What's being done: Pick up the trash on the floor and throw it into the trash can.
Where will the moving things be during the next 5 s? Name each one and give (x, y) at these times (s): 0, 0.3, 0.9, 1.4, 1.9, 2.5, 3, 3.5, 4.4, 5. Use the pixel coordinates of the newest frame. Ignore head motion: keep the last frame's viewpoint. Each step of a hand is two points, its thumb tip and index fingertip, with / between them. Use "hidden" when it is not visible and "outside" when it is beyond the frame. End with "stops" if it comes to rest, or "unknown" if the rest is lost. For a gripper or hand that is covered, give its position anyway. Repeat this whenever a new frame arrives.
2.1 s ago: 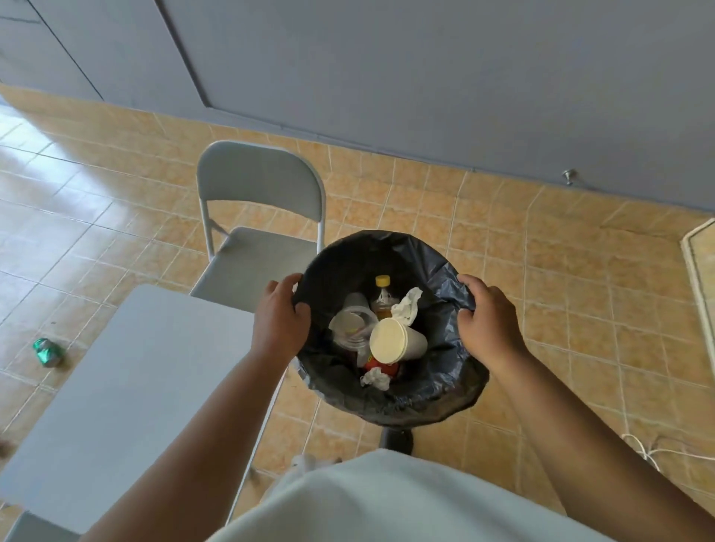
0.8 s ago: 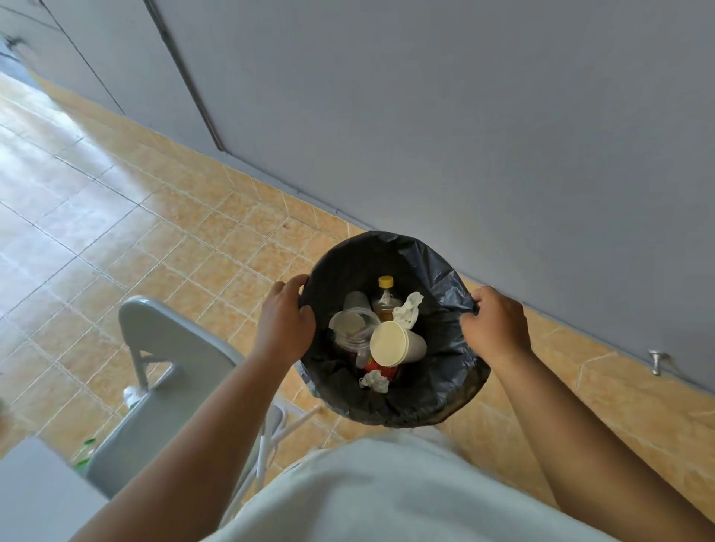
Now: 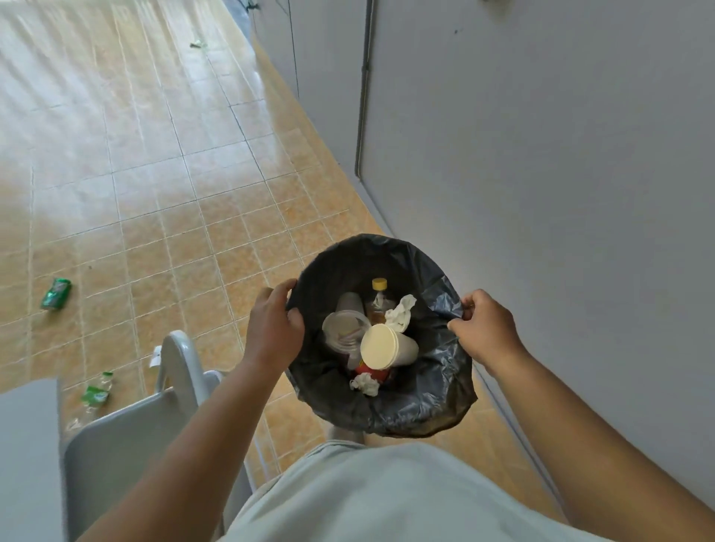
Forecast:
trash can with black liner: (380, 335) (338, 270) (263, 188) (174, 165) (60, 143) (6, 196) (60, 291) (36, 331) stops
left hand: (293, 306)/(293, 279) (256, 244)/(253, 218) (189, 195)/(172, 180) (101, 185)/(78, 177) outside outside (55, 322)/(33, 331) (22, 368)/(0, 376) (25, 348)/outside (30, 351)/(0, 372)
right hand: (450, 320)/(458, 306) (406, 238)/(408, 229) (294, 135)/(289, 133) (184, 107)/(178, 107) (67, 84)/(59, 86) outside (35, 259)/(19, 270) (13, 299)/outside (20, 311)/outside (26, 312)/outside

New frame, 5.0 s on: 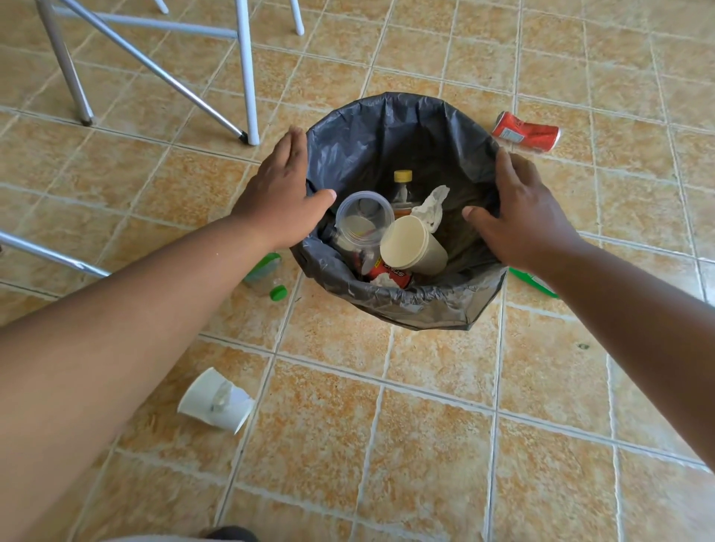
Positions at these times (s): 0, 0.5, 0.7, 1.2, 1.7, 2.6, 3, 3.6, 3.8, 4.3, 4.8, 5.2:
white paper cup: (216, 401) (216, 401) (216, 401) (217, 405) (230, 314) (374, 261) (372, 247) stops
clear plastic bottle with green cap and label: (261, 269) (261, 269) (261, 269) (261, 269) (261, 269) (261, 269) (261, 269) (252, 265) (245, 277) (230, 73) (374, 163) (378, 162)
left hand: (331, 186)/(301, 125) (328, 192)/(298, 133) (282, 142)/(271, 124) (223, 415)/(242, 365) (225, 328)/(227, 299) (363, 266)/(374, 212) (256, 205)/(249, 200) (245, 309)/(285, 277) (248, 315)/(269, 296) (219, 115)/(186, 63) (325, 145)/(313, 121) (324, 151)/(312, 116)

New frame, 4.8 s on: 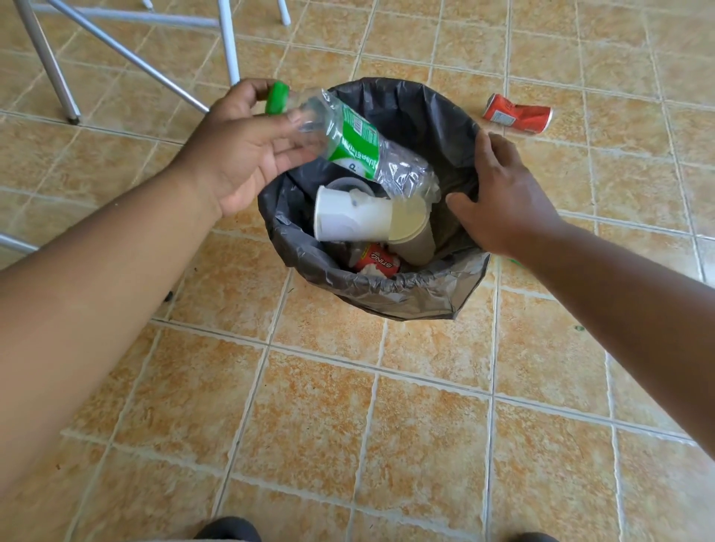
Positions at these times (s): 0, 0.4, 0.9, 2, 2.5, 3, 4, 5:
trash can with black liner: (375, 199) (375, 199) (375, 199) (375, 199) (375, 199) (375, 199) (375, 199) (444, 181)
clear plastic bottle with green cap and label: (355, 143) (361, 143) (363, 182) stops
green soda can: (516, 262) (516, 262) (516, 262) (516, 262) (525, 246) (538, 206) outside outside
left hand: (302, 124)/(290, 101) (303, 131)/(289, 95) (318, 165)/(309, 146) (326, 168)/(295, 124) (326, 169)/(295, 123) (325, 169)/(295, 123) (325, 167)/(295, 124) (319, 122)/(327, 108)
right hand: (451, 191)/(484, 124) (451, 181)/(484, 124) (451, 181)/(484, 125) (537, 232)/(556, 216) (544, 275)/(557, 242) (542, 233)/(562, 223) (485, 188)/(454, 156) (579, 145)/(561, 109)

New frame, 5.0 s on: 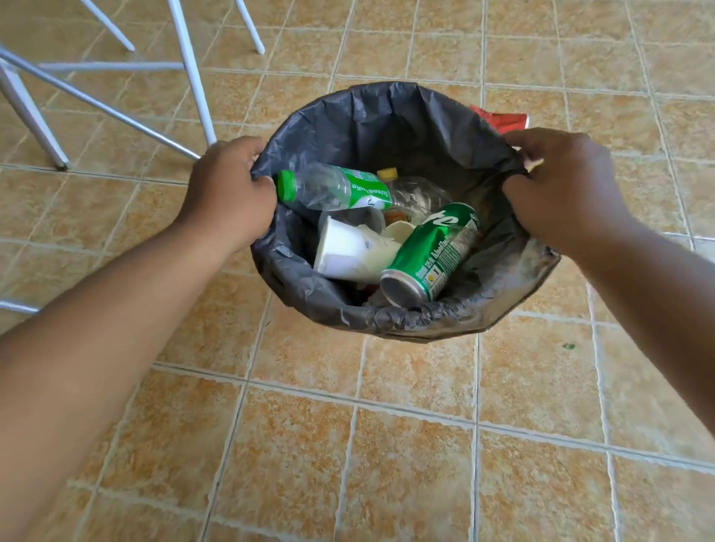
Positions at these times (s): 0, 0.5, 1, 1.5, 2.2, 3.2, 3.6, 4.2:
trash can with black liner: (400, 211) outside (439, 6) (371, 9) (354, 23) stops
dented red Coca-Cola can: (503, 121) (503, 121) (503, 121) (503, 121) (503, 121) (503, 121) (503, 121) (487, 122)
left hand: (255, 172)/(266, 155) outside outside outside (277, 25)/(267, 26) (300, 16)/outside (303, 14)/outside (303, 11)/outside
right hand: (522, 174)/(502, 137) outside outside outside outside outside (448, 18)/(455, 13) (493, 132)/(497, 117)

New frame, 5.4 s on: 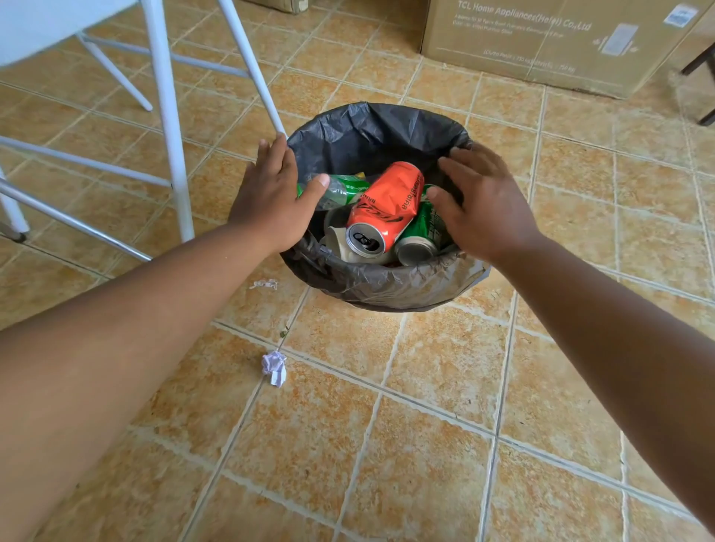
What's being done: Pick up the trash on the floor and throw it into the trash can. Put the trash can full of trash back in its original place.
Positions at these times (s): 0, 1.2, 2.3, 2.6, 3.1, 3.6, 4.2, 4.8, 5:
crumpled white paper ball: (274, 367) (279, 368) (374, 160) stops
left hand: (323, 177)/(286, 146) (282, 372)/(280, 348) (347, 138)/(320, 131) (308, 161)/(284, 139) (280, 169)/(278, 143) (275, 195)/(284, 178) unknown
right hand: (432, 191)/(446, 161) (432, 188)/(455, 157) (431, 189)/(452, 159) (431, 189)/(453, 159) (471, 169)/(482, 150) (487, 205)/(476, 188) unknown

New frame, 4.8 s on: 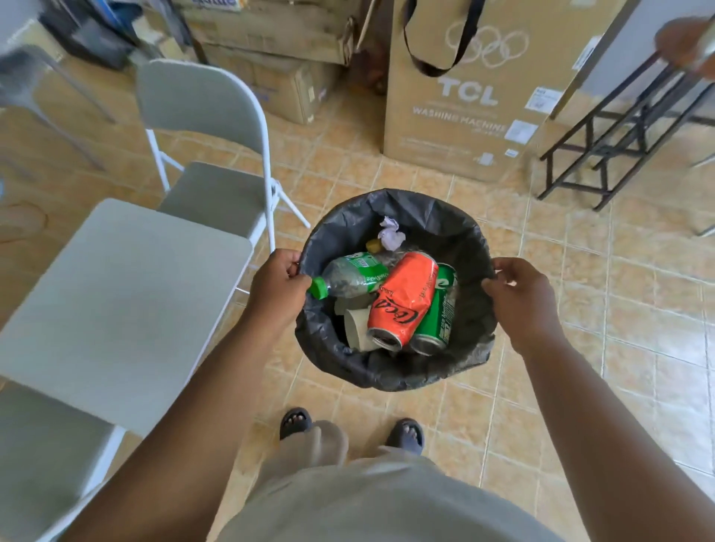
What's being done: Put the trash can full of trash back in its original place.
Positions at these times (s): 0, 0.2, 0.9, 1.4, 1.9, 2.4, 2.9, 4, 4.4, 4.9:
trash can with black liner: (397, 289) (403, 270) (378, 148) (369, 70) (353, 0) outside outside outside outside outside
left hand: (303, 277)/(306, 263) (310, 264)/(312, 251) (301, 132)/(299, 120) (301, 59)/(300, 47) outside outside outside outside outside outside
right hand: (489, 282)/(487, 266) (496, 253)/(495, 239) (449, 116)/(446, 104) (426, 36)/(422, 25) outside outside outside outside outside outside

